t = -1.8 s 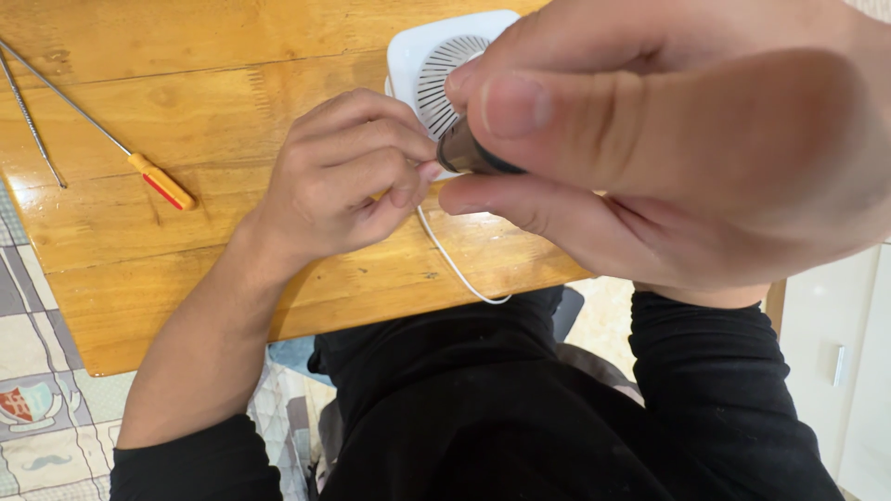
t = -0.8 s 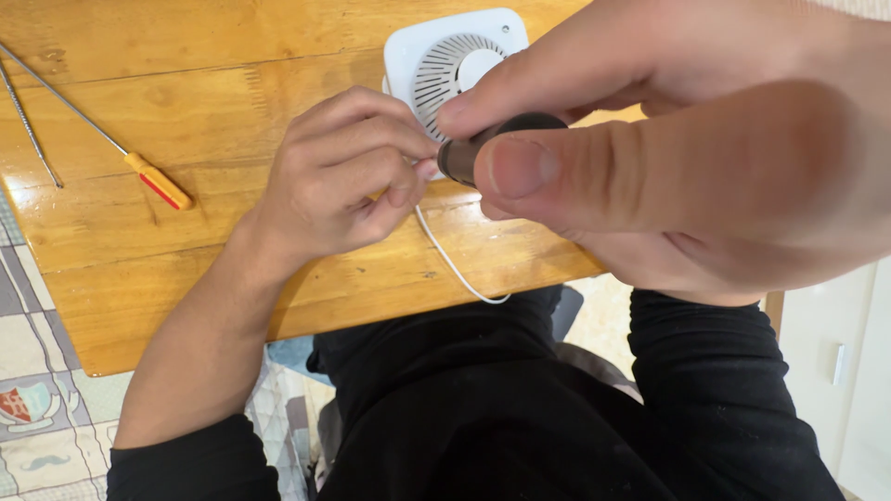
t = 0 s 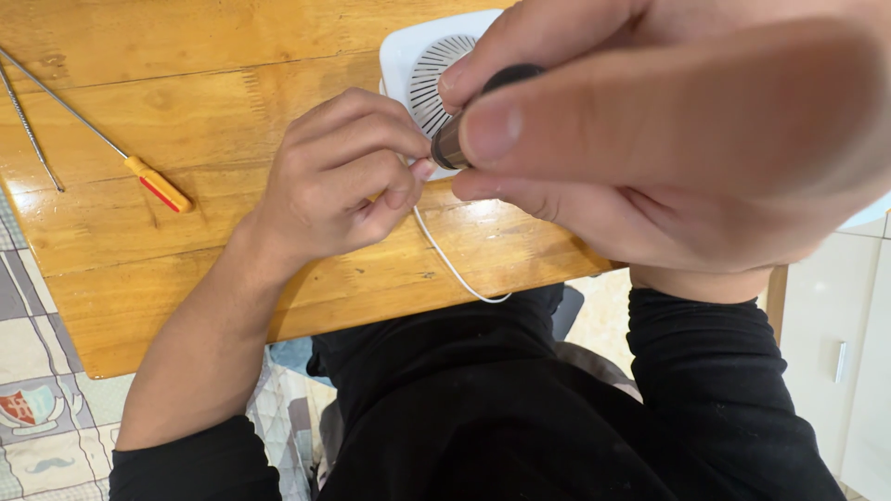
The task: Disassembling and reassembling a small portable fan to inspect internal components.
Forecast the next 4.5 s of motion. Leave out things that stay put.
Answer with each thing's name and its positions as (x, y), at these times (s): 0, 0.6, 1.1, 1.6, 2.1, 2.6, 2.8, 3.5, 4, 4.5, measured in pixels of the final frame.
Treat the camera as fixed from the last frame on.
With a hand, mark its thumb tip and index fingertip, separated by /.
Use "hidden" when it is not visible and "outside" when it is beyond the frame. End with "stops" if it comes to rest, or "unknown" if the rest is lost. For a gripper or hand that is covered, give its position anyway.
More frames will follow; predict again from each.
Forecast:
black-handled screwdriver: (457, 139) (455, 152) (436, 154) (442, 159) (467, 171) (471, 176) (469, 182) (554, 89) (490, 171) (422, 158)
left hand: (432, 157)/(388, 193) (432, 155)/(393, 191) (427, 152)/(389, 192) (429, 154)/(391, 190) (431, 157)/(392, 189) (428, 160)/(404, 184) (422, 154)/(402, 184) (433, 159)/(410, 187) (425, 157)/(411, 180) (416, 157)/(420, 173)
right hand: (496, 175)/(441, 109) (483, 120)/(396, 112) (460, 144)/(380, 130) (464, 100)/(395, 120) (454, 121)/(438, 138) (449, 147)/(448, 158) (454, 116)/(455, 116) (464, 149)/(547, 64) (448, 190)/(495, 169) (446, 159)/(440, 95)

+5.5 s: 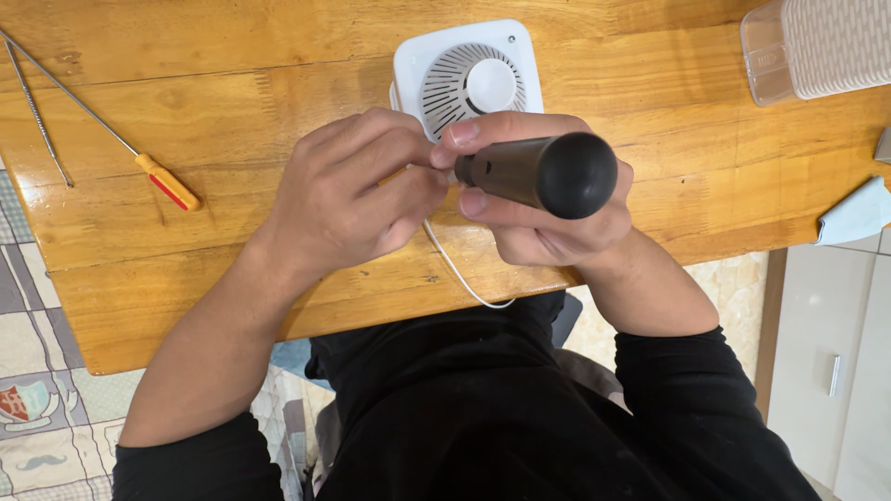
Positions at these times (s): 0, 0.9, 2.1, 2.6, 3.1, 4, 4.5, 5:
black-handled screwdriver: (526, 173) (558, 148) (533, 174) (543, 176) (528, 181) (556, 170) (546, 178) (554, 168)
right hand: (474, 175)/(464, 208) (488, 171)/(506, 196) (482, 223)/(487, 145) (479, 211)/(471, 144) (486, 198)/(489, 193) (478, 186)/(492, 178) (493, 208)/(483, 166) (493, 192)/(486, 147)

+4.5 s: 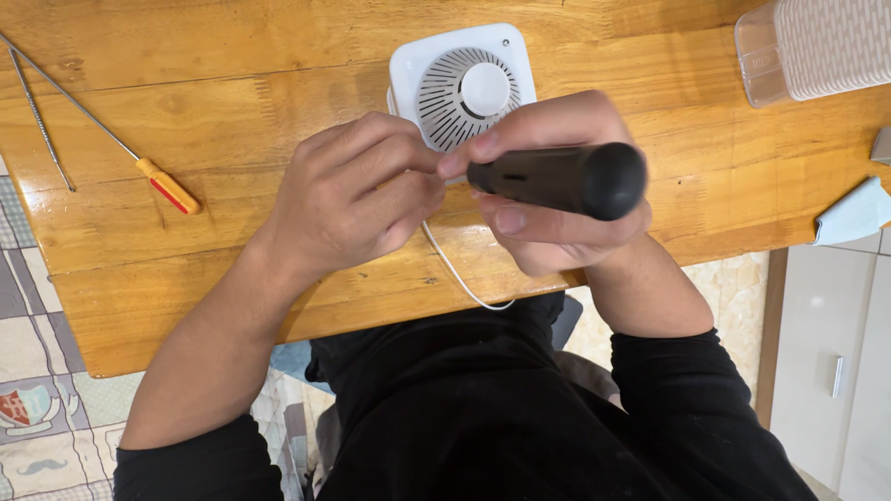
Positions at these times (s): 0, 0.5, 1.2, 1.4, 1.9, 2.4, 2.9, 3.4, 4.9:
black-handled screwdriver: (543, 178) (551, 168) (498, 135) (496, 168) (520, 137) (527, 145) (537, 130) (535, 138) (496, 144)
right hand: (491, 208)/(480, 167) (491, 192)/(483, 148) (461, 166)/(489, 106) (476, 161)/(486, 125) (450, 167)/(456, 143) (453, 165)/(451, 127) (460, 169)/(454, 141) (457, 174)/(451, 115) (436, 171)/(459, 150)

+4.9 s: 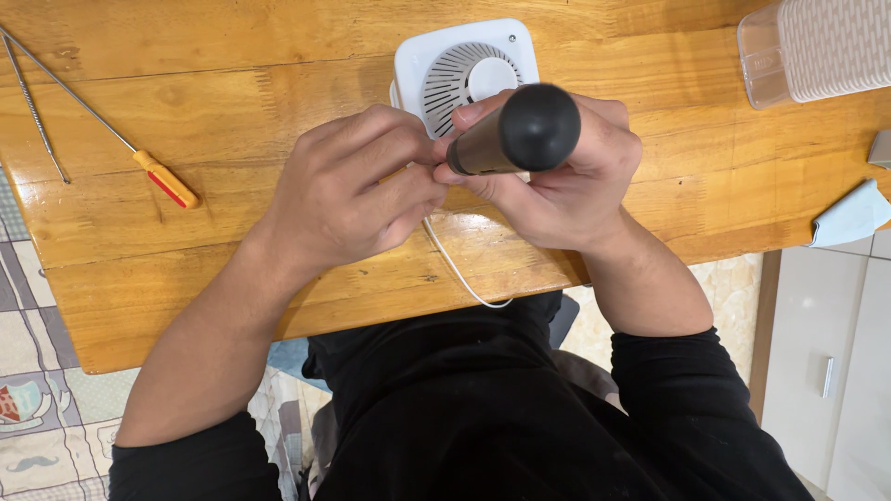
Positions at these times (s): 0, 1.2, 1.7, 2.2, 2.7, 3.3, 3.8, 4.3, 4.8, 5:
black-handled screwdriver: (501, 142) (519, 141) (499, 112) (510, 124) (495, 146) (510, 142) (491, 142) (493, 144) (502, 144) (477, 148)
left hand: (441, 161)/(426, 189) (434, 159)/(425, 191) (423, 152)/(426, 188) (418, 149)/(424, 185) (414, 151)/(423, 188) (426, 151)/(417, 190) (426, 149)/(419, 188) (428, 150)/(420, 190) (435, 152)/(419, 187) (423, 147)/(418, 190)
right hand: (441, 168)/(464, 147) (449, 165)/(457, 124) (440, 161)/(464, 105) (456, 163)/(462, 111) (453, 165)/(459, 119) (456, 166)/(458, 120) (459, 163)/(455, 117) (443, 166)/(454, 141) (433, 174)/(461, 143) (468, 156)/(452, 122)

